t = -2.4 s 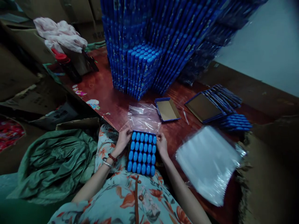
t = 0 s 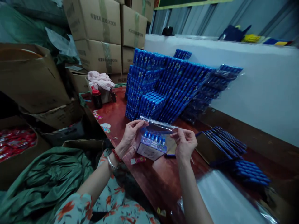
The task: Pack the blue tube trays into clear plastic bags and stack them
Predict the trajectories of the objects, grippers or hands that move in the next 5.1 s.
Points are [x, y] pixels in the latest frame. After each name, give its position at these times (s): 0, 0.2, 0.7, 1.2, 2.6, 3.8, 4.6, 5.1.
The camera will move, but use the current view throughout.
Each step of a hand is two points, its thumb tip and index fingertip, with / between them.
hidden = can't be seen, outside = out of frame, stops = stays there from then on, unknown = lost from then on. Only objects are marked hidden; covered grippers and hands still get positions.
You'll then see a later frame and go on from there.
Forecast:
tray filled with blue tubes: [153, 144] [152, 142] [153, 141] [157, 138] [152, 142] [154, 160] [155, 167] [165, 162]
clear plastic bag: [155, 136] [154, 134] [154, 138] [158, 135] [153, 141] [153, 162] [155, 167] [165, 162]
left hand: [145, 122]/[145, 123] [147, 120]/[148, 120] [148, 123]/[149, 125] [145, 121]/[145, 125] [140, 155]/[143, 157] [143, 143]/[140, 153] [147, 174]/[144, 159] [172, 157]/[172, 154]
right hand: [180, 128]/[181, 131] [174, 126]/[178, 121] [151, 118]/[149, 119] [199, 164]/[195, 152] [166, 139]/[162, 142] [164, 160]/[157, 159] [159, 178]/[164, 171] unknown

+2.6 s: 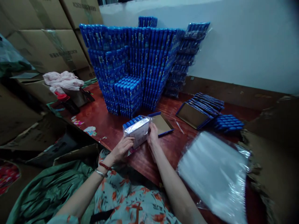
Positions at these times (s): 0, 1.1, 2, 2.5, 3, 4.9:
tray filled with blue tubes: [136, 131] [141, 149] [147, 154] [156, 145] [164, 138] [167, 105]
clear plastic bag: [137, 129] [141, 150] [148, 152] [156, 144] [163, 138] [167, 106]
blue-edged cardboard tray: [161, 124] [161, 124] [161, 124] [162, 123] [137, 133] [149, 141]
left hand: [130, 147]/[135, 147] [130, 134]/[130, 144] [143, 160]/[138, 147] [164, 136]/[163, 133] [131, 142]/[131, 143] unknown
right hand: [152, 122]/[150, 126] [155, 142]/[149, 143] [154, 159]/[159, 151] unknown

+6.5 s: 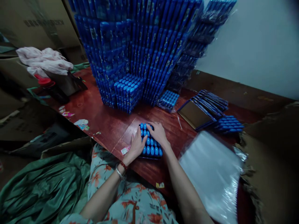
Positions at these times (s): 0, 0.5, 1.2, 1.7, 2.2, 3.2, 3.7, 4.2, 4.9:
blue-edged cardboard tray: [151, 155] [150, 156] [144, 165] [144, 165] [144, 165] [141, 167] [142, 185] [143, 180] [141, 177]
block of blue tubes: [150, 141] [151, 141] [146, 149] [146, 149] [146, 149] [142, 152] [144, 177] [145, 173] [144, 172]
clear plastic bag: hidden [215, 176] [214, 174] [206, 172] [190, 155] [149, 121] [138, 131] [143, 134] [142, 142]
left hand: [147, 134]/[141, 124] [145, 135]/[141, 123] [156, 149]/[155, 134] [171, 144]/[170, 148] [176, 125]/[169, 124] [136, 131]/[137, 135] [128, 147]/[128, 149] [132, 152]/[132, 155] [126, 161]/[129, 164]
right hand: [148, 124]/[147, 122] [168, 131]/[165, 130] [189, 158]/[187, 164] [181, 151]/[180, 141] [184, 126]/[185, 123] [157, 134]/[154, 133] [153, 145]/[151, 142] [157, 153]/[157, 148] [160, 166]/[158, 169]

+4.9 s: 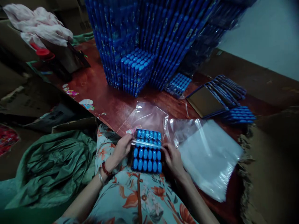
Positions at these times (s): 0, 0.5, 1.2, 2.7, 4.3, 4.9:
blue-edged cardboard tray: [147, 155] [147, 154] [148, 140] [142, 126] [152, 123] [143, 128]
block of blue tubes: [147, 151] [146, 151] [151, 119] [147, 108] [150, 109] [145, 115]
clear plastic bag: [149, 124] [147, 146] [153, 114] [148, 109] [153, 117] [144, 123]
right hand: [163, 147]/[162, 150] [163, 180]/[164, 188] [188, 96]/[189, 101] [173, 133]/[165, 123] unknown

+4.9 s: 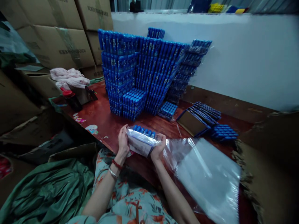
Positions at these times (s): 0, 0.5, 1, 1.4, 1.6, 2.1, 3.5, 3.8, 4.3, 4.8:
blue-edged cardboard tray: [141, 144] [139, 162] [139, 164] [175, 126] [178, 111] [171, 105] stops
block of blue tubes: [143, 134] [140, 156] [139, 157] [176, 120] [179, 106] [172, 100] stops
clear plastic bag: [142, 141] [140, 159] [139, 157] [175, 120] [178, 107] [171, 102] stops
blue-edged cardboard tray: [192, 123] [192, 123] [192, 123] [192, 123] [192, 123] [192, 123] [194, 117] [149, 144] [142, 148] [142, 148]
left hand: [125, 126]/[127, 127] [130, 147]/[131, 147] [129, 160]/[129, 152] [171, 133]/[171, 117] [170, 134]/[173, 124] [144, 144]/[146, 140] [140, 150]/[140, 142] [132, 116]/[121, 107] [139, 105]/[123, 96] [129, 98]/[129, 97]
right hand: [159, 136]/[156, 138] [153, 160]/[151, 165] [146, 161]/[148, 149] [182, 127]/[189, 122] [184, 109]/[193, 106] [173, 108]/[175, 103] [208, 118]/[208, 116] [162, 144]/[160, 139] [146, 104]/[145, 108] [144, 92]/[141, 92]

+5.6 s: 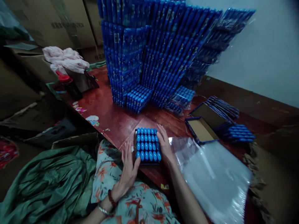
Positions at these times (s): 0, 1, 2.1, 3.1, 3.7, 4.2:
blue-edged cardboard tray: [148, 159] [146, 162] [146, 162] [146, 162] [146, 161] [144, 179]
block of blue tubes: [148, 145] [148, 149] [148, 149] [148, 149] [147, 148] [144, 175]
clear plastic bag: [208, 174] [202, 169] [188, 168] [166, 113] [148, 121] [143, 134]
left hand: [137, 156]/[130, 142] [148, 145]/[148, 134] [172, 134]/[174, 133] [142, 106]/[145, 111] [136, 132]/[138, 134] [130, 149]/[133, 152]
right hand: [158, 132]/[157, 124] [182, 155]/[180, 160] [178, 138]/[178, 136] [180, 111]/[179, 113] [157, 128]/[154, 131] [157, 145]/[155, 150]

